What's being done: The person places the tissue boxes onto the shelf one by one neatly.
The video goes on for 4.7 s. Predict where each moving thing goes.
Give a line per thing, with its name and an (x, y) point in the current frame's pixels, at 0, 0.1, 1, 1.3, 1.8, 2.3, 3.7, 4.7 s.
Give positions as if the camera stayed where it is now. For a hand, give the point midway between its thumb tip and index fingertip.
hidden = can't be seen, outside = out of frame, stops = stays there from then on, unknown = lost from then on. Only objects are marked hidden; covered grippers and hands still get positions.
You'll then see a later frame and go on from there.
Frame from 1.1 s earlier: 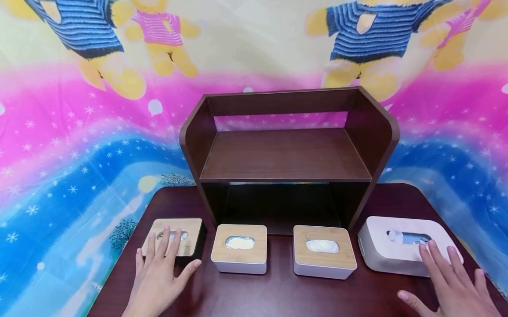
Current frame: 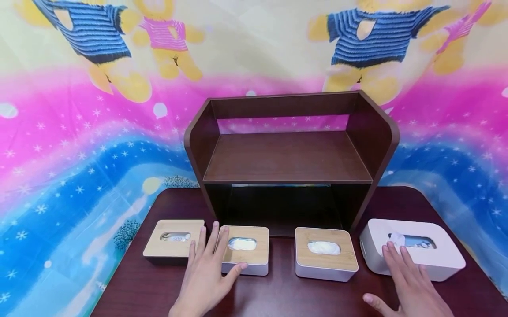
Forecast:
white tissue box with wooden lid: (325, 253) (325, 253) (325, 253) (325, 253) (325, 253) (325, 253) (320, 234) (317, 213)
left hand: (239, 245) (244, 246) (291, 251) (302, 250) (302, 252) (304, 256) (299, 239) (298, 218)
right hand: (378, 269) (373, 269) (344, 264) (348, 259) (352, 261) (353, 263) (347, 242) (342, 219)

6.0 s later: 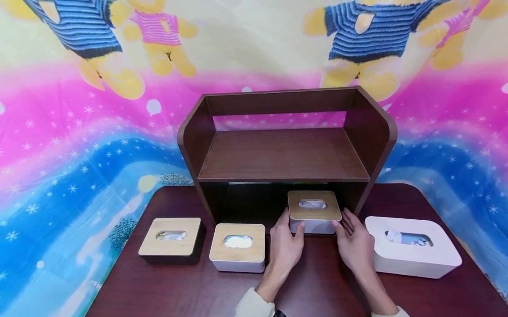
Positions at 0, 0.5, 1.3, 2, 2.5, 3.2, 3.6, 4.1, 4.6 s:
white tissue box with wooden lid: (238, 247) (238, 247) (238, 247) (239, 248) (238, 249) (238, 248) (239, 248) (242, 247) (250, 233)
left hand: (298, 214) (283, 214) (231, 230) (224, 245) (224, 251) (220, 254) (219, 254) (222, 251) (230, 237)
right hand: (343, 215) (329, 219) (277, 239) (262, 249) (260, 253) (263, 251) (263, 251) (268, 250) (276, 236)

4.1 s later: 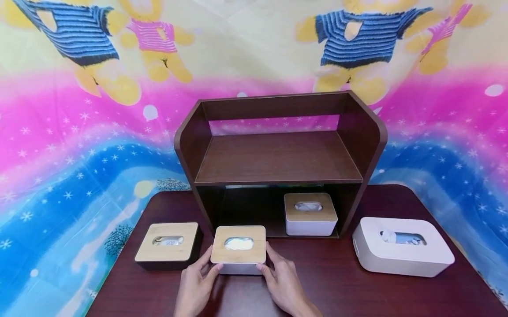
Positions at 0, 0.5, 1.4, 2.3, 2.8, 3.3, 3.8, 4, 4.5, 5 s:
white tissue box with wooden lid: (239, 249) (247, 235) (249, 215) stops
left hand: (220, 255) (227, 240) (231, 217) (231, 216) (231, 217) (222, 221) (187, 229) (171, 233) (144, 242) (145, 244)
right hand: (264, 252) (272, 238) (271, 217) (271, 215) (271, 216) (264, 219) (234, 237) (223, 243) (210, 248) (196, 251)

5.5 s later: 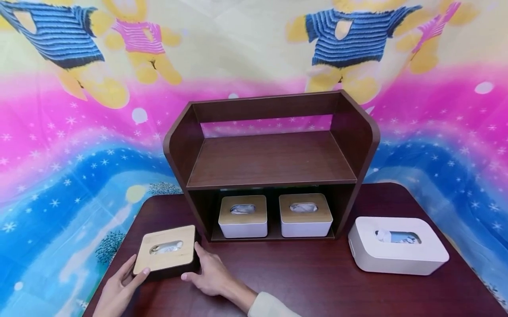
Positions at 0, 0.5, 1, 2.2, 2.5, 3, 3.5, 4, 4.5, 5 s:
black tissue box with wooden lid: (167, 252) (175, 255) (176, 262) (218, 258) (236, 253) (244, 245) (241, 236) (237, 225) (232, 213) (229, 196)
left hand: (143, 260) (151, 274) (150, 279) (192, 271) (209, 265) (217, 256) (212, 246) (204, 235) (197, 221) (189, 202)
right hand: (191, 258) (200, 253) (201, 256) (248, 261) (266, 260) (275, 254) (274, 245) (273, 232) (271, 219) (271, 201)

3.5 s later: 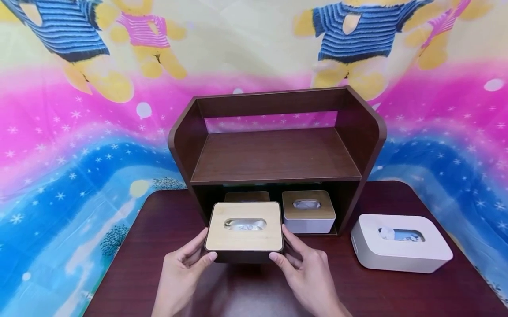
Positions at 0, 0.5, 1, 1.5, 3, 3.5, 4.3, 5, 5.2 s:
black tissue box with wooden lid: (245, 232) (241, 221) (237, 209) (234, 192) (235, 150) stops
left hand: (215, 241) (208, 230) (201, 217) (194, 197) (203, 152) (205, 153) (205, 165) (250, 218) (259, 228)
right hand: (278, 241) (277, 228) (275, 215) (276, 197) (268, 147) (267, 149) (274, 162) (290, 213) (294, 223)

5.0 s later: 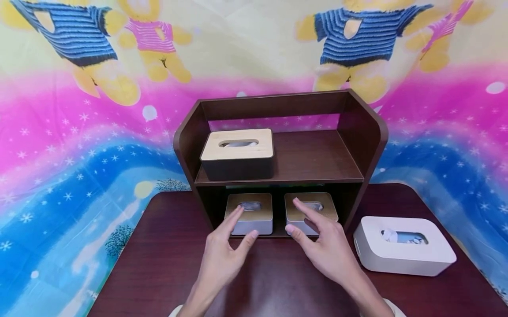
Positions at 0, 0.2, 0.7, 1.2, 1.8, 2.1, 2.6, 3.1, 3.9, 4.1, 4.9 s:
large all-white tissue box: (405, 245) (405, 245) (405, 245) (405, 245) (405, 245) (405, 245) (405, 243) (405, 243) (403, 249) (404, 251) (393, 256)
left hand: (253, 219) (261, 229) (275, 242) (315, 247) (348, 244) (363, 243) (376, 241) (378, 241) (378, 251) (376, 251) (364, 253)
right hand: (292, 214) (297, 224) (316, 237) (351, 235) (398, 237) (429, 239) (450, 245) (445, 248) (444, 254) (446, 257) (438, 262)

